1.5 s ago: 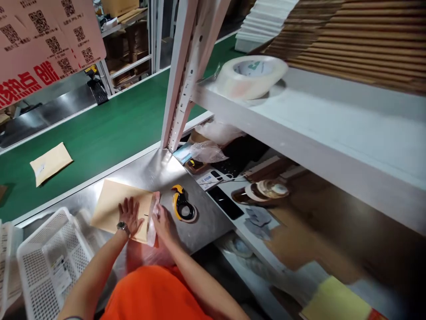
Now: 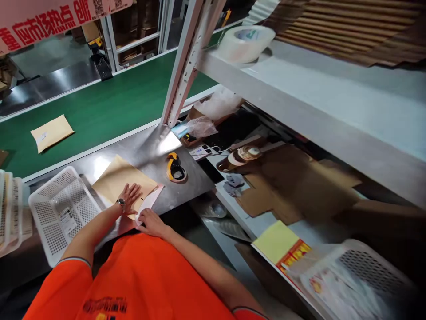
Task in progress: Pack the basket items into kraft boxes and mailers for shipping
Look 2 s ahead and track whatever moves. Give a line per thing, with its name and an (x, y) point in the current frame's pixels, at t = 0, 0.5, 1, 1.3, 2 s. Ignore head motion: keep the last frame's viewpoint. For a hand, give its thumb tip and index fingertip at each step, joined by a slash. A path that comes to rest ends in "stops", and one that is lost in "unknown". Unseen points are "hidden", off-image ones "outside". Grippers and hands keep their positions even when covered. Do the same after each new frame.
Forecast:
thin white adhesive backing strip: (149, 203) (148, 202) (194, 205) hidden hidden
left hand: (138, 213)/(141, 192) (139, 211)/(143, 193) (137, 213)/(141, 195) (126, 212)/(133, 202) (131, 220)/(134, 209)
right hand: (136, 226)/(137, 222) (136, 218)/(135, 221) (225, 215)/(222, 217) unknown

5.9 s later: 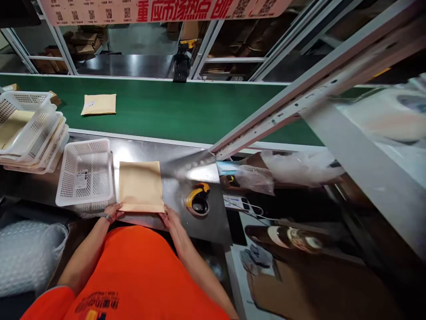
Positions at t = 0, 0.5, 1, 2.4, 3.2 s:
kraft padded mailer: (141, 186) (141, 187) (146, 182) (145, 177) (145, 177)
white shipping label: (82, 180) (82, 180) (82, 180) hidden (147, 211)
left hand: (126, 204)/(121, 205) (129, 200)/(126, 206) (133, 196)/(125, 186) unknown
right hand: (161, 205)/(163, 205) (160, 202)/(161, 204) (170, 196)/(171, 193) (158, 206)/(164, 202) (152, 215)/(146, 215)

